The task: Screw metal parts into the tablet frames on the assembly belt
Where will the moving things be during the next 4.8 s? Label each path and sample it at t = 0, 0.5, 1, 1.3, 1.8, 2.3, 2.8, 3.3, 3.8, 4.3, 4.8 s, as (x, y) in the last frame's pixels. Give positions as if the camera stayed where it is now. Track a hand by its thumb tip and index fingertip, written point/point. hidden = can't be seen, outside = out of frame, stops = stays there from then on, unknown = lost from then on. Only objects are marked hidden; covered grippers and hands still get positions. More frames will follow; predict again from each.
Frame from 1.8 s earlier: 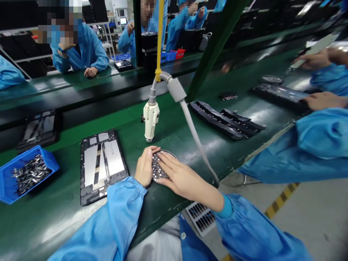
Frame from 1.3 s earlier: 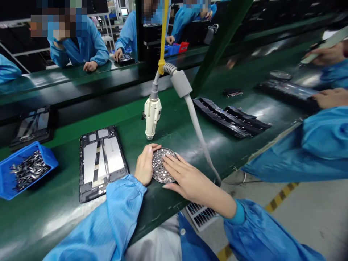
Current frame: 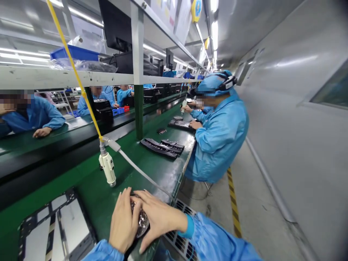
round metal screw tray: (138, 217) (130, 226) (134, 215) (134, 214) (131, 212) (132, 211) (132, 212) (131, 215) (127, 194) stops
black tablet frame with silver panels: (54, 232) (54, 232) (54, 232) (54, 232) (54, 232) (54, 232) (54, 232) (62, 246) (68, 238) (67, 230) (79, 215)
white electric screwdriver: (108, 167) (108, 167) (108, 167) (108, 167) (108, 167) (108, 167) (108, 167) (108, 167) (108, 167) (106, 161) (122, 164)
left hand: (135, 201)/(130, 189) (118, 210)/(125, 198) (131, 200)/(132, 190) (132, 198)/(134, 188) (153, 239)/(147, 210) (150, 238)/(145, 212) (129, 253)/(131, 228) outside/(21, 260) (48, 246)/(39, 239) (65, 250)/(60, 236) (81, 236)/(77, 224)
right hand: (138, 252)/(126, 195) (136, 254)/(122, 204) (133, 240)/(131, 195) (138, 240)/(135, 195) (141, 233)/(138, 193) (141, 232)/(138, 193) (142, 238)/(134, 194) (132, 228)/(124, 200) (129, 205)/(134, 178) (96, 160)/(97, 165) (114, 164)/(116, 173)

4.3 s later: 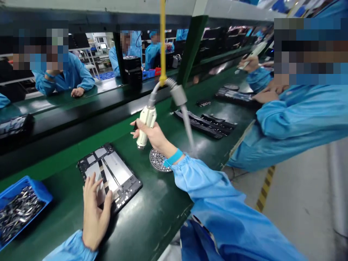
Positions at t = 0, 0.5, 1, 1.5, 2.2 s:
black tablet frame with silver panels: (109, 176) (116, 168) (115, 168) (118, 170) (119, 170)
white electric screwdriver: (146, 125) (167, 131) (164, 132) (164, 134) (119, 165)
left hand: (109, 190)/(104, 180) (120, 184)/(117, 175) (120, 185)/(118, 176) (120, 194)/(120, 184) (126, 205)/(131, 193)
right hand: (136, 122)/(133, 128) (157, 130)/(155, 140) (154, 131)/(154, 140) (156, 133)/(153, 139) (109, 173)/(109, 176)

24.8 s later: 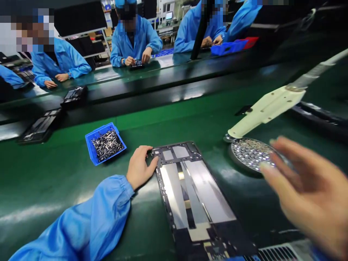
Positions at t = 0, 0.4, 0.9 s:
white electric screwdriver: (265, 111) (261, 93) (209, 121)
right hand: (251, 168)/(279, 143) (226, 103)/(232, 102) (205, 109)/(202, 106)

